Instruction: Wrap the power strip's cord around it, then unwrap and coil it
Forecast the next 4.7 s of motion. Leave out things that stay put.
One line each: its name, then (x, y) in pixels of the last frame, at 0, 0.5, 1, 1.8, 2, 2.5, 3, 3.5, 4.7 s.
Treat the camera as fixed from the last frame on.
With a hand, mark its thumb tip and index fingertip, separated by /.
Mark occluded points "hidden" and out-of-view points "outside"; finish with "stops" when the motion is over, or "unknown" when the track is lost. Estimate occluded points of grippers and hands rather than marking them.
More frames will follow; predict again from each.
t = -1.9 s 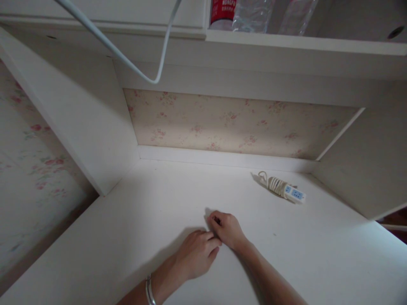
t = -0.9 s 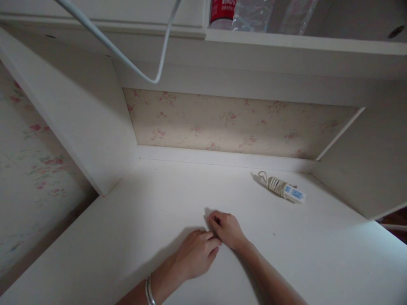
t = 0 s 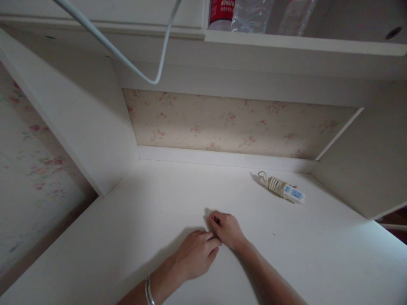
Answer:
white power strip with blue sockets and cord: (286, 190) (286, 190) (286, 190) (286, 190) (286, 190) (286, 190) (286, 190) (286, 190) (256, 184)
right hand: (211, 217)/(211, 224) (211, 217)/(211, 224) (211, 218)/(211, 224) (211, 217)/(211, 224) (210, 217)/(211, 224) (211, 218)/(211, 225) (210, 217)/(211, 224) (211, 217)/(210, 224) (250, 185)/(257, 182)

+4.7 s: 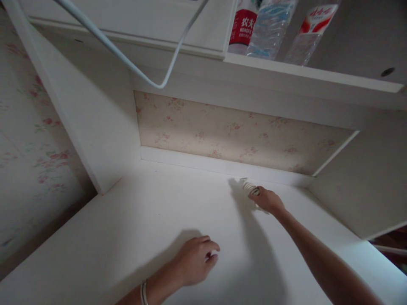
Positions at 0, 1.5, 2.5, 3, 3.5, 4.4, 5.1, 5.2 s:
white power strip with blue sockets and cord: (256, 195) (205, 210) (209, 222) (199, 211) (216, 234) (217, 231) (213, 226) (217, 232)
left hand: (216, 255)/(220, 256) (202, 220)/(201, 209) (206, 237)/(210, 224) (197, 225)/(201, 218) (205, 246)/(213, 240) (204, 243)/(211, 235) (202, 238)/(208, 231) (204, 245)/(211, 236)
right hand: (250, 195)/(256, 193) (210, 215)/(207, 204) (219, 210)/(216, 210) (228, 207)/(227, 209) (246, 204)/(244, 208) (234, 203)/(231, 203) (224, 206)/(221, 211) (236, 203)/(233, 206)

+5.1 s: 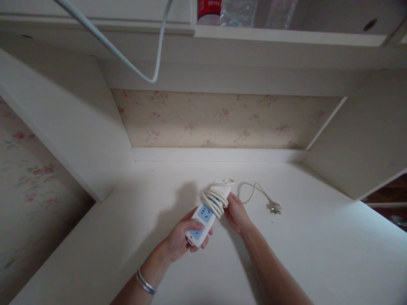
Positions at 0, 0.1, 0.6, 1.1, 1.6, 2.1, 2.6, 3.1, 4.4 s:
white power strip with blue sockets and cord: (209, 212) (214, 217) (201, 201) (210, 212) (203, 205) (209, 222) (197, 203) (206, 228) (191, 225)
left hand: (203, 226)/(209, 218) (206, 231)/(213, 222) (198, 213)/(202, 208) (203, 224)/(209, 218) (197, 219)/(205, 216) (200, 231)/(210, 226) (191, 214)/(199, 211) (195, 237)/(206, 228) (181, 233)/(193, 223)
right hand: (223, 192)/(221, 197) (234, 188)/(231, 191) (219, 194)/(217, 198) unknown

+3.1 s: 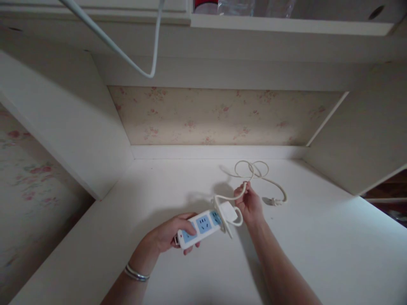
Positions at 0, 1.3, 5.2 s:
white power strip with blue sockets and cord: (205, 225) (191, 222) (126, 183)
left hand: (194, 234)/(206, 225) (180, 231)/(192, 220) (179, 157)/(181, 160)

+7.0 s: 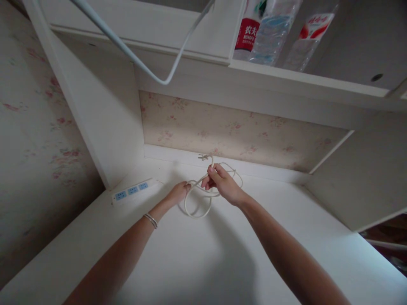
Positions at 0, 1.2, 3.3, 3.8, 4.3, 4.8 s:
left hand: (189, 184)/(190, 189) (181, 191)/(179, 180) (149, 176)/(151, 187) (171, 182)/(173, 180) (182, 190)/(187, 186) (189, 191)/(190, 198)
right hand: (211, 167)/(212, 175) (195, 217)/(192, 222) (310, 180)/(312, 193) (236, 201)/(232, 202) (196, 171)/(203, 184) (180, 178)/(179, 185)

